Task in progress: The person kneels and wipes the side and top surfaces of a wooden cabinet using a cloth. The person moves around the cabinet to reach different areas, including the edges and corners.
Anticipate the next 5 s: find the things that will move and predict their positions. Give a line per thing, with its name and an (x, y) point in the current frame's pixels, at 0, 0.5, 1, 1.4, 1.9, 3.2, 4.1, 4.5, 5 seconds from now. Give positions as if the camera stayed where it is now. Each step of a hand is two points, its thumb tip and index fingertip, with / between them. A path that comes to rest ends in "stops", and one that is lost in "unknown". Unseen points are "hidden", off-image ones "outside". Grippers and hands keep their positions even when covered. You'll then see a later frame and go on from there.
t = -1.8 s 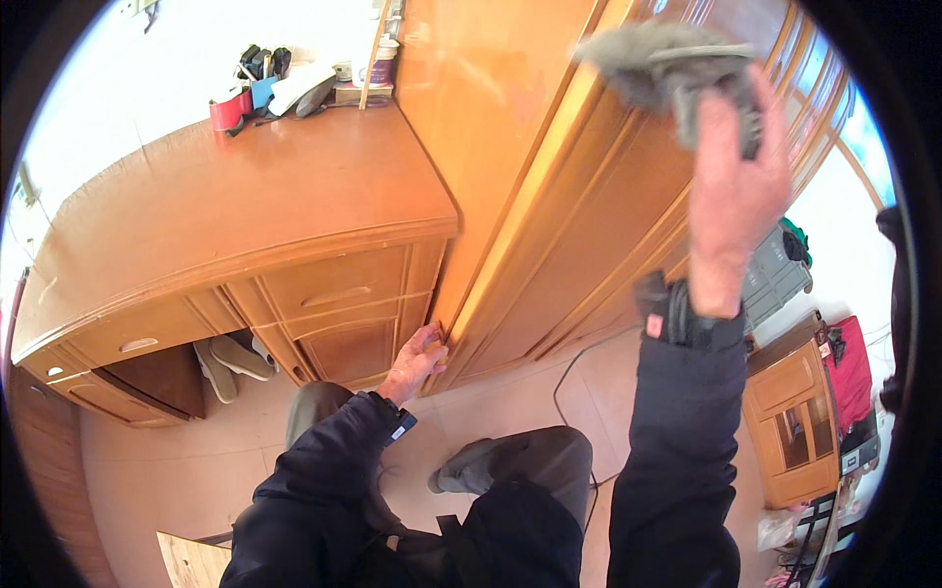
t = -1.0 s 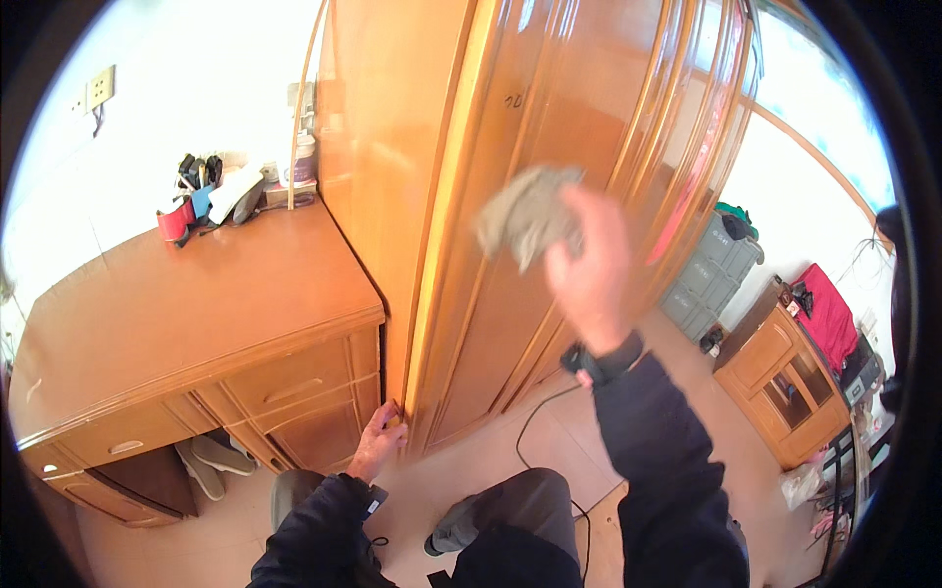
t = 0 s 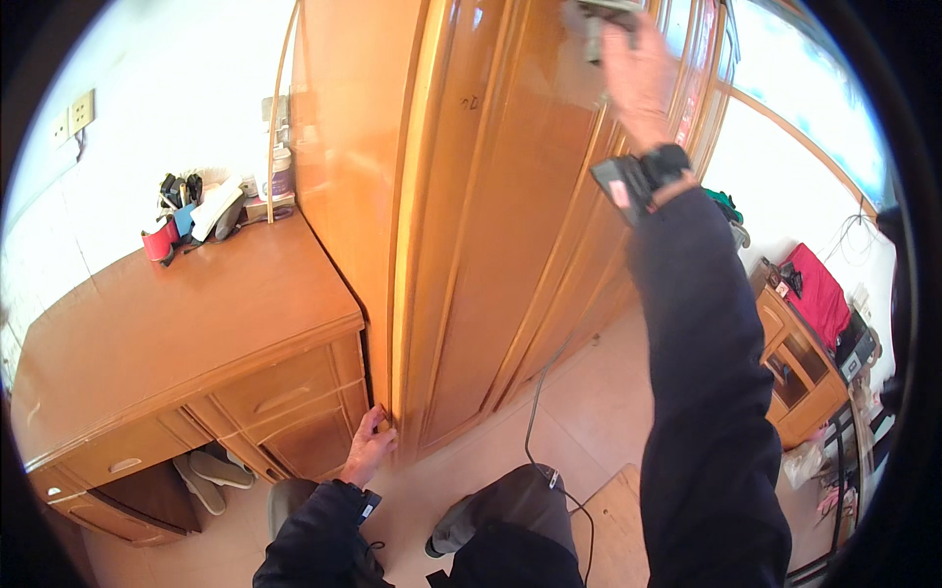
grey-green cloth: (606, 21) (566, 197) (604, 90) (547, 267) (604, 194) (474, 412) (494, 401) (500, 394) (451, 447)
right hand: (601, 35)/(607, 17) (555, 207)/(579, 194) (600, 106)/(616, 92) (539, 270)/(560, 255) (590, 210)/(604, 208) (475, 402)/(471, 405) (503, 391)/(499, 397) (510, 391)/(503, 387) (444, 444)/(446, 452)

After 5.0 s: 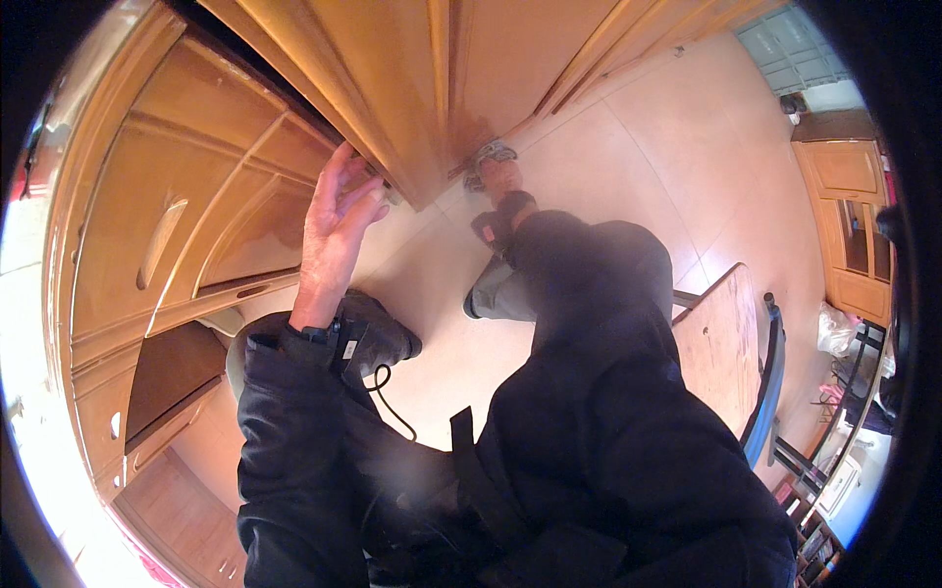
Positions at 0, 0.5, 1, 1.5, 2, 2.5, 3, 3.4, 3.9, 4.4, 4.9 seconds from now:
grey-green cloth: (490, 162) (466, 178) (483, 91) (447, 128) (433, 216) (417, 199) (499, 58) (461, 136) (414, 198) (376, 199) (232, 231)
left hand: (374, 189)/(350, 148) (372, 181)/(350, 142) (366, 174)/(350, 137) (360, 174)/(356, 143) (361, 178)/(361, 148) (350, 175)/(353, 149) (339, 175)/(349, 155) (373, 174)/(388, 166) (382, 181)/(417, 170) (353, 189)/(364, 155) (231, 254)/(193, 219)
right hand: (481, 158)/(484, 167) (462, 175)/(455, 170) (507, 46)/(479, 55) (420, 151)/(445, 116) (428, 210)/(432, 211) (424, 162)/(410, 176) (560, 47)/(507, 13) (459, 155)/(457, 141) (408, 200)/(413, 184) (394, 210)/(393, 176) (434, 197)/(430, 187)

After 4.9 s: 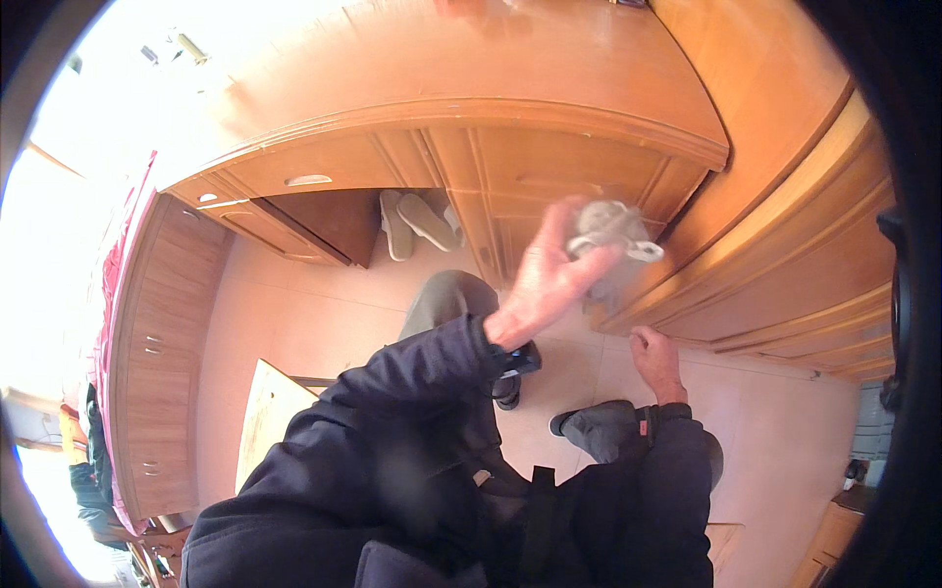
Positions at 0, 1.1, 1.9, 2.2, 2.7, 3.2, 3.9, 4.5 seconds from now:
grey-green cloth: (612, 240) (571, 252) (645, 226) (668, 196) (506, 168) (335, 166) (282, 175) (320, 183)
left hand: (612, 250)/(589, 202) (566, 245)/(566, 228) (645, 227)/(639, 188) (657, 230)/(685, 200) (488, 203)/(502, 163) (337, 172)/(311, 156) (273, 173)/(260, 168) (312, 188)/(308, 186)
right hand: (635, 333)/(636, 326) (628, 348)/(630, 345) (624, 352)/(626, 352) (622, 354)/(624, 351) (649, 293)/(648, 277) (610, 103)/(623, 80) (637, 107)/(644, 84) (637, 102)/(642, 83)

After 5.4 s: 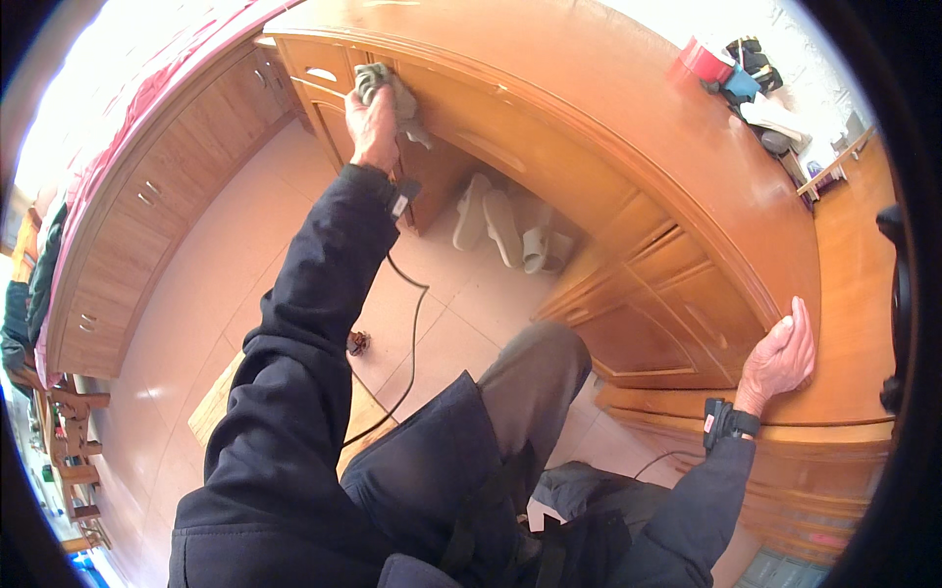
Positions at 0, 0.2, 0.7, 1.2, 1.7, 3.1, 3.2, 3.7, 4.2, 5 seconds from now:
grey-green cloth: (386, 94) (368, 76) (493, 124) (653, 265) (556, 269) (582, 280) (566, 293) (505, 315) (495, 322) (532, 330)
left hand: (381, 85)/(369, 80) (364, 64)/(354, 59) (499, 118)/(477, 107) (639, 299)/(654, 261) (558, 285)/(553, 268) (586, 295)/(577, 279) (572, 304)/(563, 292) (507, 311)/(506, 306) (500, 318)/(497, 317) (533, 320)/(535, 329)
right hand: (792, 315)/(797, 298) (792, 316)/(797, 298) (790, 313)/(796, 297) (789, 312)/(796, 294) (788, 306)/(794, 291) (792, 309)/(796, 291) (792, 310)/(795, 291) (800, 318)/(801, 299) (802, 333)/(810, 308) (812, 348)/(819, 329)

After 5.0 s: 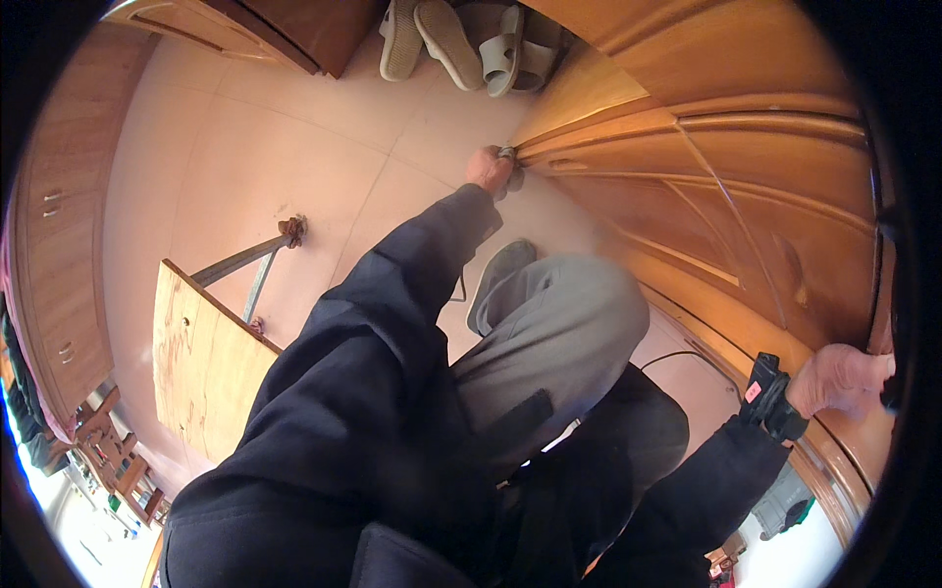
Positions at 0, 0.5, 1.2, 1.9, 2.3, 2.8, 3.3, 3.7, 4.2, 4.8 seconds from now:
grey-green cloth: (508, 166) (516, 153) (566, 102) (600, 93) (601, 104) (551, 63) (574, 80) (532, 36) (546, 89) (669, 169)
left hand: (509, 154)/(513, 164) (518, 148)/(518, 145) (571, 69)/(585, 65) (613, 73)/(617, 64) (616, 82)/(619, 76) (571, 63)/(577, 50) (585, 84)/(589, 54) (539, 4)/outside (547, 103)/(548, 88) (660, 172)/(685, 106)

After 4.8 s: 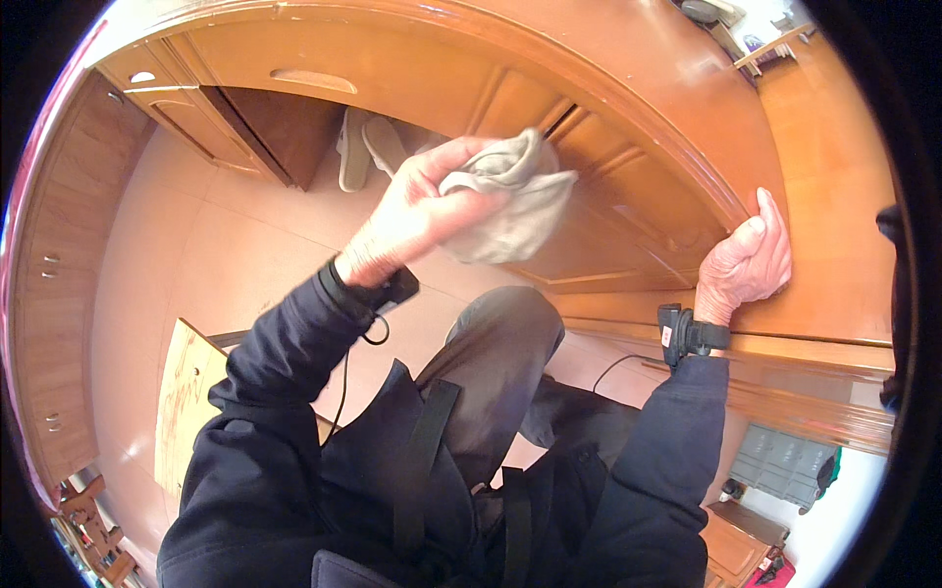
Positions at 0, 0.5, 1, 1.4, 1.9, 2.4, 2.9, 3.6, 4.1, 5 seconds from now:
grey-green cloth: (509, 196) (569, 145) (571, 153) (566, 149) (492, 162) (490, 118) (438, 168) (210, 65) (228, 103) (203, 82)
left hand: (500, 198)/(512, 157) (556, 168)/(556, 112) (561, 194)/(572, 134) (552, 168)/(545, 120) (480, 170)/(470, 128) (483, 148)/(480, 101) (436, 179)/(431, 149) (201, 67)/(183, 59) (225, 102)/(215, 97) (199, 82)/(194, 81)
right hand: (762, 216)/(760, 192) (754, 208)/(757, 188) (745, 198)/(751, 183) stops

